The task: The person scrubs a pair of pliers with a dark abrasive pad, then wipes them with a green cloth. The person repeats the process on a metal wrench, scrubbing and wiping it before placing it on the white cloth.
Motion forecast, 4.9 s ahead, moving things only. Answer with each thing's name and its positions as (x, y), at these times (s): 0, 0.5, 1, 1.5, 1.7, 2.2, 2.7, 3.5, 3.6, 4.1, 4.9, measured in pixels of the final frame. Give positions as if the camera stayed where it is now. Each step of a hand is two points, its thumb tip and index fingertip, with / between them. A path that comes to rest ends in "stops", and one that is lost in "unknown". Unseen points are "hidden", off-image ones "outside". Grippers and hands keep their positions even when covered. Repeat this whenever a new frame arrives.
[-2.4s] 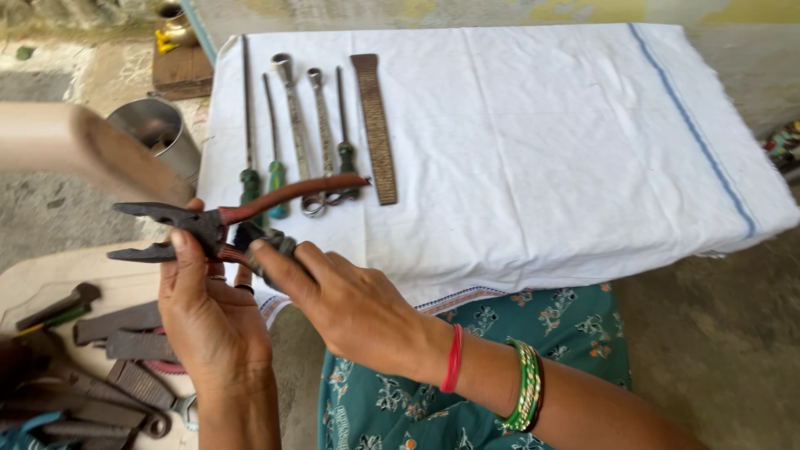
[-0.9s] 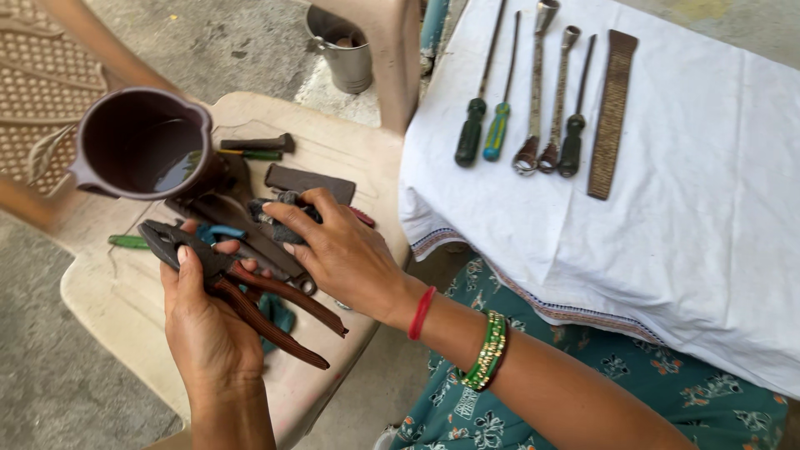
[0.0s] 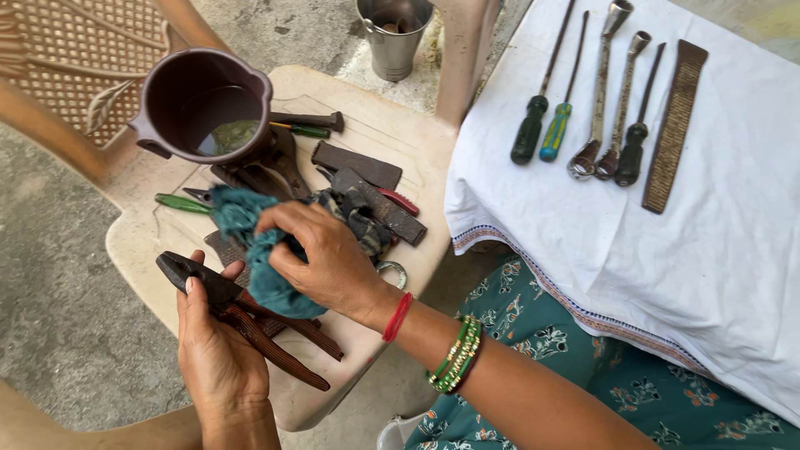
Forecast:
brown-handled pliers: (232, 304) (312, 315) (412, 330) (541, 348) (598, 332) (687, 296) (737, 343) outside outside (771, 315) (646, 294)
green cloth: (262, 247) (265, 207) (582, 199) outside outside outside outside outside outside outside outside
left hand: (185, 284)/(195, 254) (227, 238)/(268, 195) (287, 176)/(338, 154) (471, 171)/(509, 146) (618, 186)/(610, 160) (752, 244)/(704, 229) outside/(748, 302) outside outside outside (690, 197)/(714, 194)
right hand: (277, 250)/(265, 238) (291, 299)/(256, 266) (441, 275)/(444, 202) (517, 198)/(537, 120) (630, 153)/(607, 132) outside/(790, 153) outside outside outside outside outside

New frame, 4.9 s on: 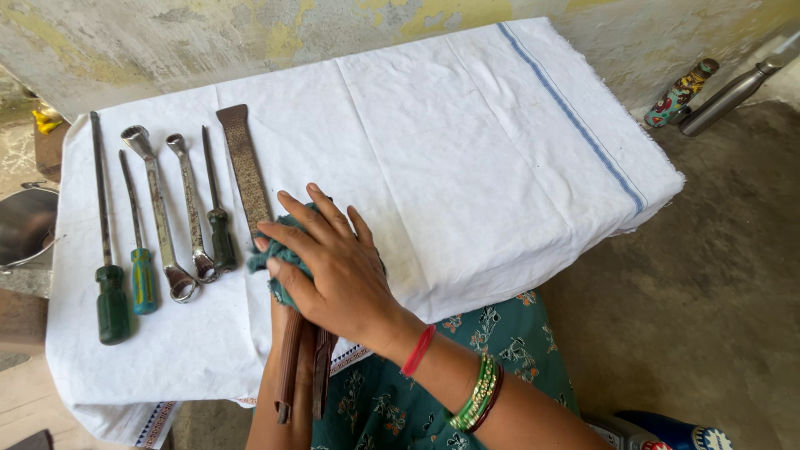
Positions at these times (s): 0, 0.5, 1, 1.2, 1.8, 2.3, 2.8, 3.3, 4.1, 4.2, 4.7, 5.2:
brown-handled pliers: (306, 335) (312, 278) (274, 250) (263, 243) (285, 245) (325, 292) (363, 336) (364, 362) (308, 265) (332, 328) (334, 273) (343, 306)
green cloth: (281, 256) (363, 181) (315, 281) (312, 278) (337, 252) (273, 245) (330, 228) (344, 241) (306, 181) (292, 227) (326, 157) (301, 246)
left hand: (256, 253)/(291, 224) (317, 251)/(302, 203) (248, 210)/(242, 168) (240, 209)/(249, 170) (264, 218)/(277, 205) (225, 228)/(274, 191) (269, 227)/(307, 202) (263, 232)/(294, 197) (230, 214)/(308, 203) (210, 223)/(297, 200) (291, 230)/(325, 206) (315, 240)/(322, 232)
right hand: (276, 262)/(266, 225) (370, 138)/(352, 150) (299, 269)/(309, 266) (291, 279)/(279, 236) (331, 207)/(336, 234) (287, 300)/(271, 236) (252, 231)/(273, 208) (264, 271)/(242, 226) (305, 155)/(291, 137) (263, 230)/(264, 210) (326, 126)/(331, 136) (301, 194)/(302, 198)

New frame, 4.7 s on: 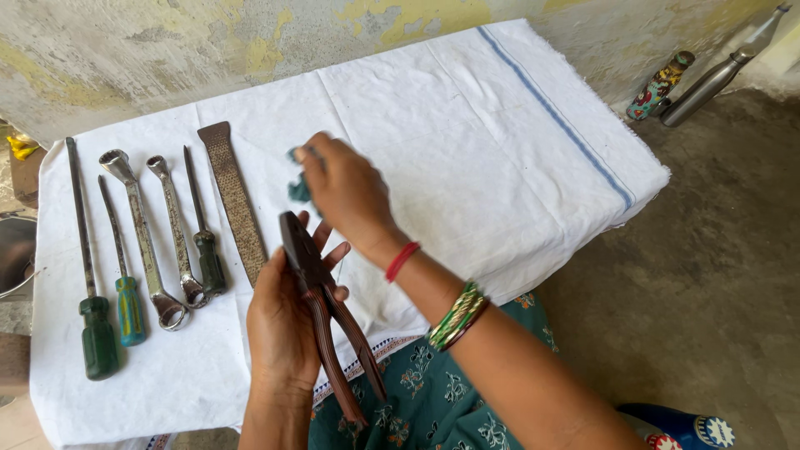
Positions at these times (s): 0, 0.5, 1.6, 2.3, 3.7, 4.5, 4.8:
brown-handled pliers: (318, 295) (330, 328) (260, 265) (284, 262) (252, 256) (258, 294) (265, 285)
green cloth: (301, 179) (281, 272) (322, 311) (318, 279) (307, 274) (277, 298) (295, 294)
left hand: (270, 256)/(304, 228) (297, 262)/(303, 254) (221, 234)/(219, 218) (263, 233)/(258, 216) (205, 233)/(207, 218) (274, 306)/(257, 204) (272, 305)/(278, 210)
right hand: (299, 148)/(305, 156) (278, 219)/(280, 221) (286, 264)/(284, 281) (307, 275)/(319, 254) (308, 285)/(328, 272) (283, 314)/(262, 228) (320, 307)/(284, 245)

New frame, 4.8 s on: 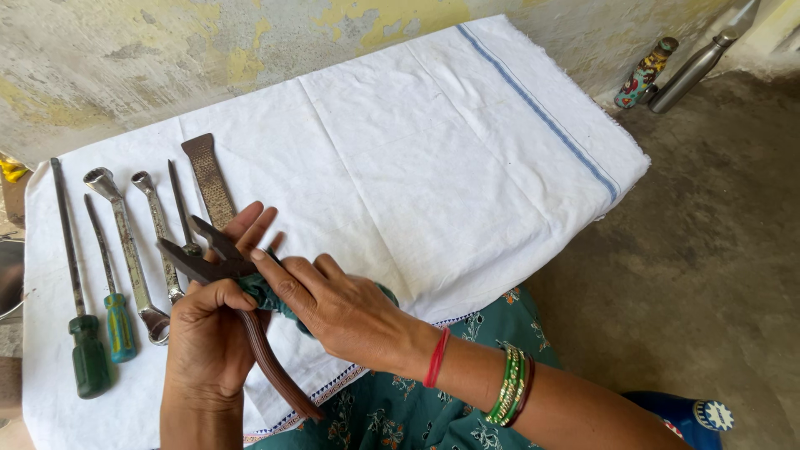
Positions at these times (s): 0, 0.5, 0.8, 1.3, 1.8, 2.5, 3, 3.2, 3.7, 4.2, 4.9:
brown-handled pliers: (242, 288) (251, 287) (252, 296) (237, 286) (232, 304) (218, 303) (235, 307) (219, 322) (188, 321) (173, 325) (224, 234)
green cloth: (275, 295) (286, 305) (316, 322) (284, 324) (301, 329) (271, 291) (261, 206) (245, 283) (289, 233) (323, 238) (316, 268)
left hand: (248, 306)/(256, 213) (253, 300)/(263, 219) (240, 316)/(271, 223) (240, 268)/(248, 218) (251, 284)/(255, 220) (189, 267)/(214, 242) (227, 287)/(223, 282) (220, 295)/(240, 269) (152, 303)/(149, 275) (134, 303)/(131, 276) (216, 191)/(234, 204)
right hand: (302, 307)/(262, 248) (275, 312)/(253, 248) (277, 271)/(278, 308) (260, 315)/(280, 289) (273, 280)/(257, 308) (312, 298)/(252, 282) (299, 232)/(250, 208) (245, 309)/(209, 267) (307, 230)/(286, 199) (323, 226)/(309, 209) (278, 252)/(285, 243)

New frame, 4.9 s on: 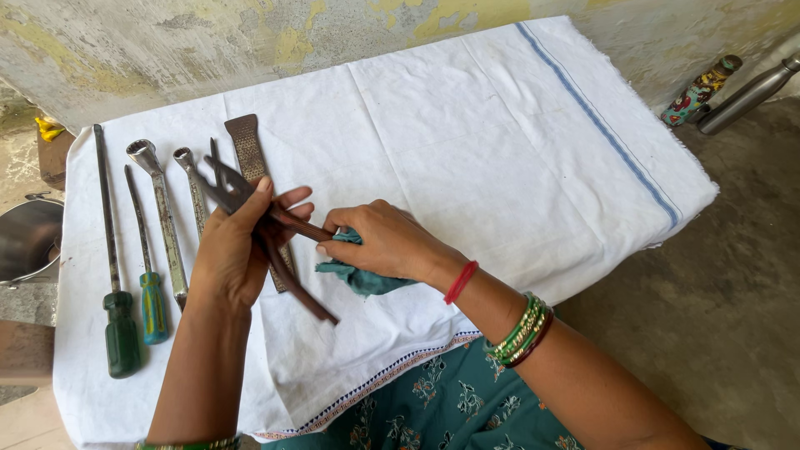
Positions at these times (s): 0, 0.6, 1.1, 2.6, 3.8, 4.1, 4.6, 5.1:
brown-handled pliers: (262, 222) (292, 168) (296, 175) (305, 167) stops
green cloth: (360, 269) (334, 225) (325, 226) (300, 292) outside outside stops
left hand: (263, 179)/(279, 193) (295, 195)/(287, 174) (292, 201)/(285, 183) (269, 254)/(247, 221) outside outside outside outside
right hand: (323, 250)/(328, 239) (306, 189)/(313, 185) (309, 196)/(308, 177) (268, 255)/(260, 219) outside outside outside outside

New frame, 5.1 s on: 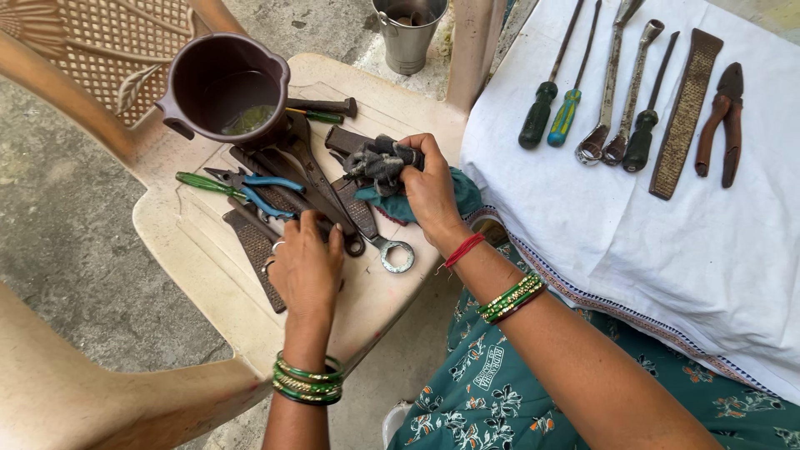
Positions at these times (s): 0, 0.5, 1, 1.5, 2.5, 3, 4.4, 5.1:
dark grey scrubbing pad: (380, 165) (374, 171) (377, 174) (375, 175) (378, 180) (395, 187) (707, 195) outside
rusty adjustable wrench: (315, 183) (315, 183) (315, 183) (315, 183) (332, 183) (337, 234) (615, 237) outside
left hand: (337, 233)/(315, 227) (339, 225)/(299, 218) (346, 231)/(298, 200) (338, 205)/(321, 201) (343, 196)/(319, 198) (332, 239)/(316, 207) (533, 202)/(570, 203) outside/(783, 316)
right hand: (404, 170)/(400, 149) (397, 179)/(391, 156) (398, 182)/(392, 161) (400, 181)/(393, 159) (396, 180)/(387, 160) (389, 161)/(392, 149) (638, 191)/(646, 153) (787, 360)/outside

